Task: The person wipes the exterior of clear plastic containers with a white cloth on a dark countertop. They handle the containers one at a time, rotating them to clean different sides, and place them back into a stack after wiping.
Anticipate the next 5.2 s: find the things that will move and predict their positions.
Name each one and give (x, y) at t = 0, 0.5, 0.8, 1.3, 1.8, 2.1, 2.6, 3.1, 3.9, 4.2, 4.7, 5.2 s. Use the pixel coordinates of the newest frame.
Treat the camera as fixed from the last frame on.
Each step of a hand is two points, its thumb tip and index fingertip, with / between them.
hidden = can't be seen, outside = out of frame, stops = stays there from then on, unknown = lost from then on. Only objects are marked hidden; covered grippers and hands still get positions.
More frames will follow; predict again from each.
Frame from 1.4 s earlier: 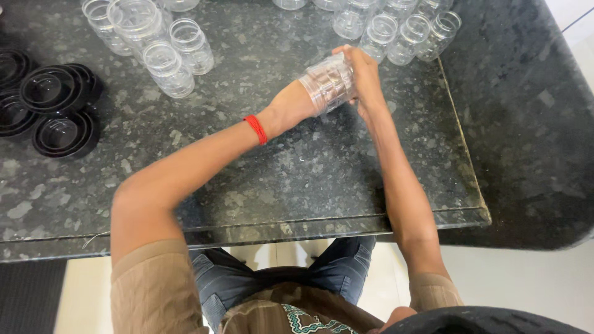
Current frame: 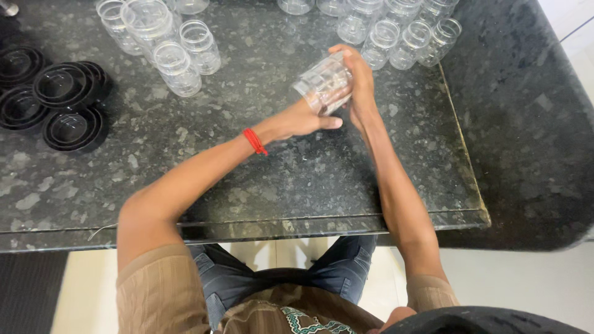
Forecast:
medium clear plastic jar: (324, 84) (319, 85) (319, 86) (323, 83) (333, 82) (325, 81) (322, 85) (344, 73) (330, 84) (321, 83) (317, 86) (314, 96)
white cloth: (332, 95) (326, 79) (328, 87) (329, 75) (341, 92) (331, 73) (325, 76) (331, 71) (336, 89) (330, 86) (323, 91) (321, 97)
left hand: (335, 129)/(349, 89) (312, 111)/(342, 90) (315, 125)/(348, 94) (312, 115)/(343, 90) (344, 128)/(358, 86) (331, 111)/(353, 83) (308, 102)/(342, 83) (306, 104)/(327, 85) (323, 123)/(337, 95) (321, 119)/(332, 97) (310, 118)/(325, 104) (306, 126)/(322, 111)
right hand: (348, 52)/(332, 48) (343, 55)/(326, 57) (345, 57)/(328, 54) (352, 53)/(331, 44) (351, 54)/(340, 51) (349, 54)/(338, 49) (346, 53)/(331, 56) (372, 43)/(357, 43) (350, 54)/(340, 47) (340, 57)/(332, 51) (341, 63)/(330, 56) (337, 75)/(326, 67)

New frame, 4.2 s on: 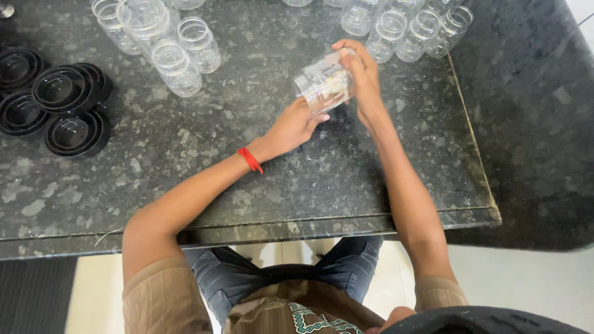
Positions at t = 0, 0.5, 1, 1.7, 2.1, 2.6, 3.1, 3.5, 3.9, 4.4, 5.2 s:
medium clear plastic jar: (325, 83) (321, 86) (318, 96) (321, 93) (318, 75) (323, 43) (325, 34) (328, 52) (334, 64) (333, 74) (340, 81)
white cloth: (335, 85) (327, 91) (326, 96) (326, 96) (319, 80) (326, 42) (330, 29) (330, 51) (341, 78) (336, 70) (347, 83)
left hand: (326, 119)/(337, 97) (315, 119)/(329, 104) (310, 127)/(327, 111) (309, 126)/(325, 108) (305, 115)/(322, 99) (315, 83)/(331, 60) (321, 62)/(345, 32) (308, 77)/(322, 58) (341, 111)/(355, 74) (338, 98)/(358, 71) (337, 118)/(363, 81)
right hand: (345, 56)/(336, 50) (346, 62)/(335, 54) (342, 74)/(330, 66) (343, 71)/(330, 63) (346, 46)/(327, 44) (344, 20)/(333, 11) outside/(336, 0) (353, 20)/(335, 23) (358, 39)/(343, 35) (355, 40)/(346, 36) (363, 52)/(350, 49)

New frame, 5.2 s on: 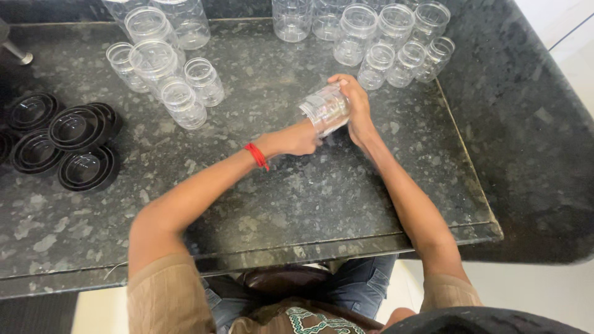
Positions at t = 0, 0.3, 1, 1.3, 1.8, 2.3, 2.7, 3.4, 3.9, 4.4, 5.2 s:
medium clear plastic jar: (325, 109) (325, 105) (328, 105) (321, 111) (316, 114) (318, 112) (322, 113) (319, 116) (325, 114) (330, 108) (331, 89)
white cloth: (332, 110) (332, 113) (322, 114) (325, 113) (315, 120) (329, 113) (332, 110) (328, 115) (331, 125) (319, 131) (294, 122)
left hand: (326, 143)/(346, 107) (324, 141)/(342, 113) (313, 115)/(322, 104) (320, 111)/(327, 103) (301, 125)/(311, 113) (336, 109)/(339, 101) (331, 132)/(344, 120) (337, 123)/(341, 120) (302, 141)/(321, 131) (320, 144)/(328, 126) (300, 118)/(298, 105)
right hand: (343, 83)/(331, 80) (351, 76)/(338, 74) (352, 78)/(334, 80) (342, 81)/(325, 87) (334, 85)/(317, 93) (339, 84)/(321, 92) (340, 83)/(321, 92) (339, 87)/(322, 91) (348, 79)/(332, 80) (355, 77)/(338, 79) (361, 72)/(353, 62)

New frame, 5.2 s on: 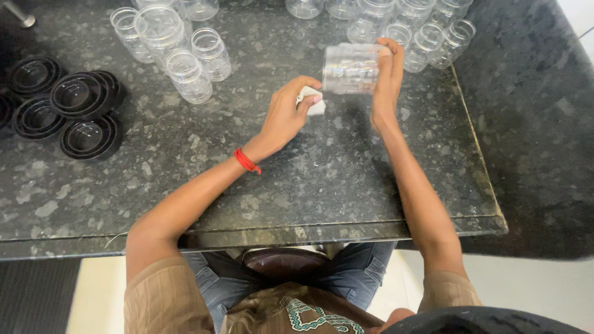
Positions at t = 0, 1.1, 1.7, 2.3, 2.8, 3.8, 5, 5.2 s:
medium clear plastic jar: (353, 69) (338, 25) (342, 18) stops
small clear plastic jar: (212, 55) (212, 55) (212, 55) (212, 55) (223, 48) (324, 74) (314, 94) (325, 76)
white cloth: (312, 100) hidden hidden (275, 44) (286, 50) (311, 62) (311, 80) (310, 59)
left hand: (318, 97)/(317, 83) (330, 23)/(337, 5) (335, 12)/(337, 9) (269, 42)/(270, 31) (233, 50)/(233, 41) (305, 71)/(314, 38) (312, 59)/(306, 84) (309, 46)/(312, 59)
right hand: (387, 52)/(378, 43) (357, 73)/(357, 70) (353, 78)/(355, 71) (343, 84)/(344, 73) (341, 84)/(340, 73) (339, 75)/(325, 71) (330, 84)/(319, 89) (340, 75)/(351, 57)

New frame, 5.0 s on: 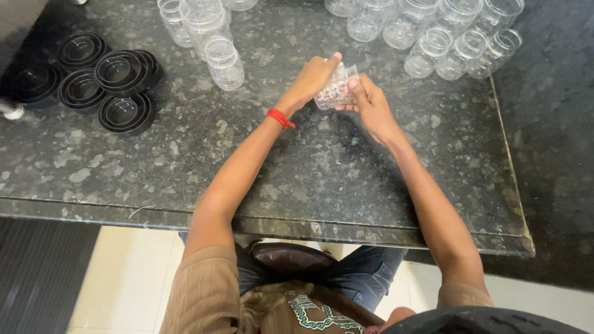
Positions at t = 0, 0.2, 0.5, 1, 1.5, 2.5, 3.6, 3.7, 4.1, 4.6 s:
small clear plastic jar: (336, 89) (350, 72) (368, 81) hidden hidden hidden (373, 75) (368, 79) stops
white cloth: (334, 75) (335, 53) (360, 65) (367, 75) (366, 83) (363, 77) (363, 56) (357, 62) (364, 53) (366, 56)
left hand: (337, 53)/(328, 79) (337, 39)/(337, 54) (370, 79)/(374, 46) (384, 92)/(382, 55) (381, 94)/(384, 58) (376, 94)/(380, 64) (364, 64)/(367, 48) (355, 66)/(358, 66) (362, 58)/(366, 44) (364, 59)/(370, 45)
right hand: (354, 80)/(341, 84) (366, 71)/(378, 54) (385, 61)/(370, 48) (383, 66)/(383, 53) (388, 69)/(369, 56) (386, 69)/(369, 60) (397, 61)/(380, 52) (398, 60)/(377, 52) (386, 65)/(376, 56) (387, 67)/(375, 61)

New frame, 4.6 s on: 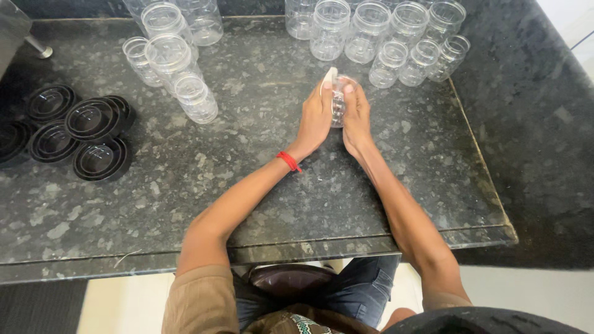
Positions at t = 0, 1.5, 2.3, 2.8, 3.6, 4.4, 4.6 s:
small clear plastic jar: (338, 101) (347, 99) (341, 92) (355, 91) (355, 87) (330, 97) (348, 93)
white cloth: (329, 80) (334, 94) (327, 83) (350, 86) (352, 95) (323, 81) (347, 92)
left hand: (327, 84)/(331, 69) (350, 106)/(351, 77) (323, 77)/(332, 75) (347, 99)/(347, 69) (354, 108)/(354, 76) (318, 66)/(330, 85) (350, 101)/(346, 69)
right hand: (350, 88)/(339, 82) (360, 83)/(341, 77) (364, 81)/(352, 67) (372, 78)/(351, 75) (368, 77)/(352, 71) (348, 87)/(336, 73) (363, 82)/(353, 69)

